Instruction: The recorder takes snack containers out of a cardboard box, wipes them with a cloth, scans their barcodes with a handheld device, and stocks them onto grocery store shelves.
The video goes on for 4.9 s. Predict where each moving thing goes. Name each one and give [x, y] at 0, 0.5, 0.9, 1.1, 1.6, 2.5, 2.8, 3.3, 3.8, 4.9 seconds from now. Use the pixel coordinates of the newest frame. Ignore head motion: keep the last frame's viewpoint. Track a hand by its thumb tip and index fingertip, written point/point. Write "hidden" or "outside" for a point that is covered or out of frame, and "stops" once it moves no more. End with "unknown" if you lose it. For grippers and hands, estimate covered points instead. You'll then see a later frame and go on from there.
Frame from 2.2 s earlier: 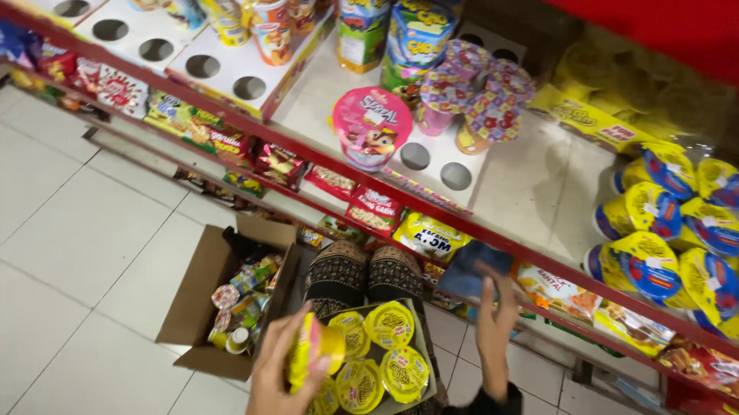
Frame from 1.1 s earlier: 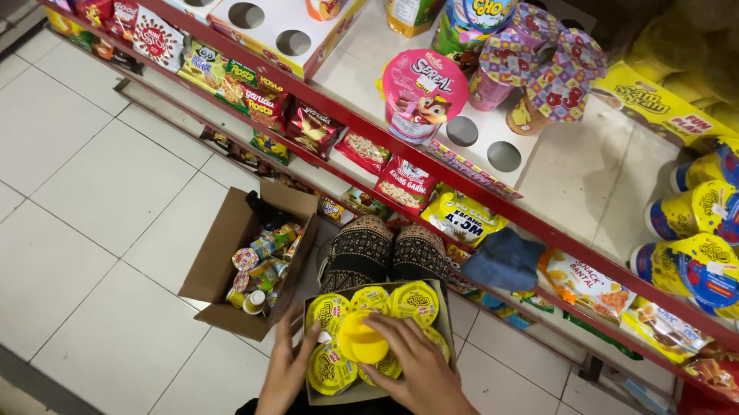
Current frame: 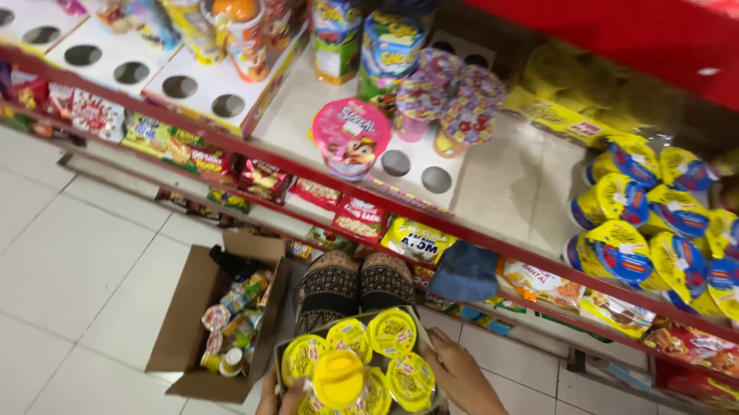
yellow snack cup: [338, 378] [440, 328] [533, 241] [545, 225] [564, 190] [556, 198] stops
display tray of yellow snack cups: [358, 371] [442, 305] [511, 245] [527, 228] [543, 193] stops
left hand: [298, 381]/[283, 360] [380, 366]/[340, 315] [489, 301]/[434, 254] [506, 285]/[454, 238] [515, 247]/[516, 213] [490, 253]/[507, 236] [507, 247]/[507, 236] [512, 248]/[511, 235] [499, 260]/[504, 229] [391, 226]/[402, 192]
right hand: [427, 351]/[427, 335] [640, 344]/[620, 303] [517, 340]/[565, 325] [545, 310]/[586, 295] [576, 266]/[607, 252] [612, 276]/[634, 260] [628, 281]/[636, 267] [616, 279]/[635, 264] [592, 284]/[630, 268] [452, 223]/[456, 216]

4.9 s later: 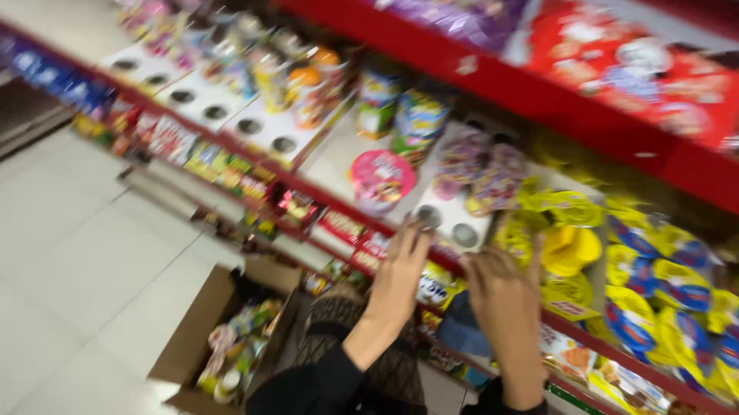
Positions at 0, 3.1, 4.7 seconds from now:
open cardboard box of snacks: [231, 340] [281, 377] [274, 345]
orange snack cup with checkered lid: [222, 337] [222, 337] [247, 378]
left hand: [411, 262]/[425, 234] outside [236, 379]/[244, 351]
right hand: [465, 266]/[469, 262] [461, 372]/[462, 372] [485, 406]/[498, 386]

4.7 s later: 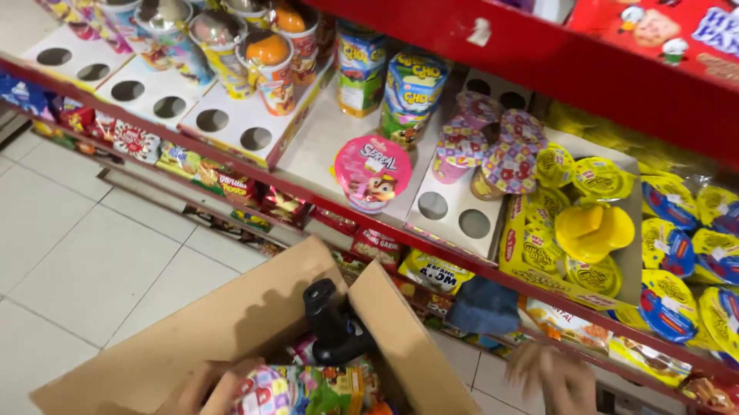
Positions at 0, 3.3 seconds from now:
blue cloth: [485, 307] [333, 282]
open cardboard box of snacks: [283, 363] [308, 342]
orange snack cup with checkered lid: [261, 393] [298, 331]
left hand: [251, 389]/[254, 361] [337, 374]/[320, 337]
right hand: [512, 375]/[524, 354] [499, 320]/[440, 331]

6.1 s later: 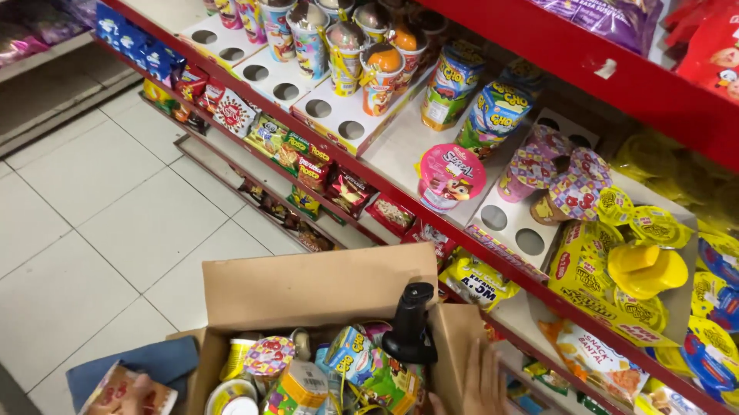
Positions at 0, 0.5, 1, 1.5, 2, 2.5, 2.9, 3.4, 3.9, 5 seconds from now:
blue cloth: hidden hidden [404, 318] [362, 332] [382, 367] [403, 342] [416, 354] [362, 321] [384, 362] [386, 338]
open cardboard box of snacks: [323, 352] [324, 344] [325, 334] stops
orange snack cup with checkered lid: hidden hidden [387, 350] [366, 362] [367, 364] [367, 365] [358, 357] [344, 309] [339, 315] [337, 333]

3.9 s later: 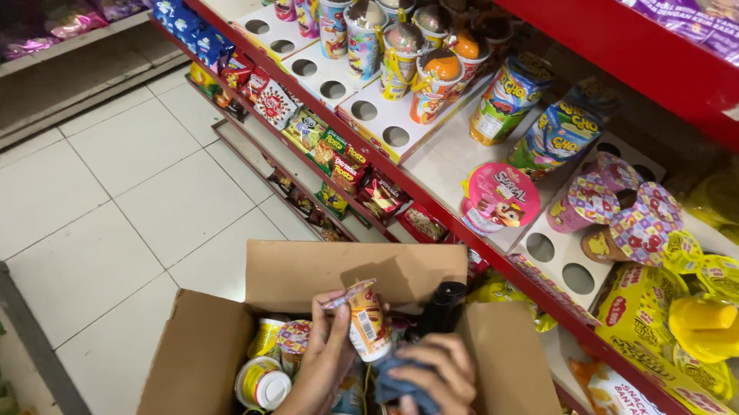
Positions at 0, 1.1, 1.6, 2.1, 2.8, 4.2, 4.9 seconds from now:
blue cloth: [410, 383] [405, 349] [421, 349] [398, 344] [418, 366] [400, 394] [459, 389]
orange snack cup with checkered lid: [365, 323] [363, 344] [366, 324] [349, 311] [353, 320] [361, 329] [350, 329]
left hand: [345, 310]/[352, 296] [392, 363]/[359, 344] [378, 338]/[338, 320] [341, 307]/[335, 287] [329, 312]/[325, 301] [342, 309]/[348, 287] [323, 308]/[335, 287]
right hand: [400, 384]/[399, 359] [396, 354]/[395, 342] [399, 347]/[406, 332] [387, 361]/[391, 323] [425, 385]/[428, 344] [386, 399]/[378, 393] [505, 387]/[504, 362]

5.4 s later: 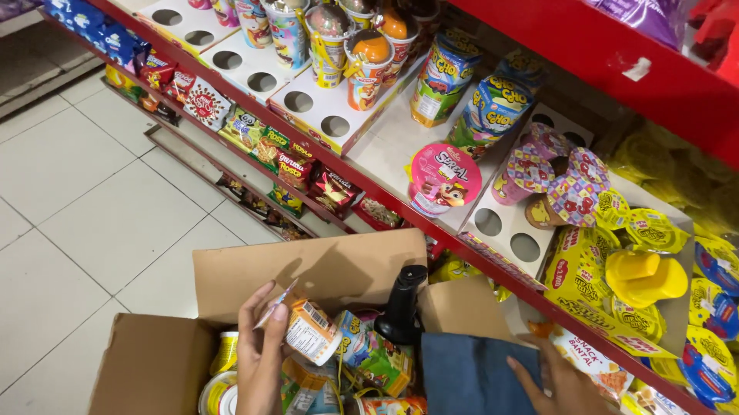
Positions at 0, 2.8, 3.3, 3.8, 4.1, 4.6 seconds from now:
orange snack cup with checkered lid: [306, 329] [317, 351] [315, 350] [281, 320] [308, 330] [380, 359]
black handheld barcode scanner: [402, 304] hidden hidden [363, 359] [350, 378] hidden
left hand: [278, 310]/[271, 285] [319, 322]/[336, 304] [320, 321]/[335, 304] [292, 309]/[265, 278] [329, 353]/[284, 293] [365, 359]/[364, 327]

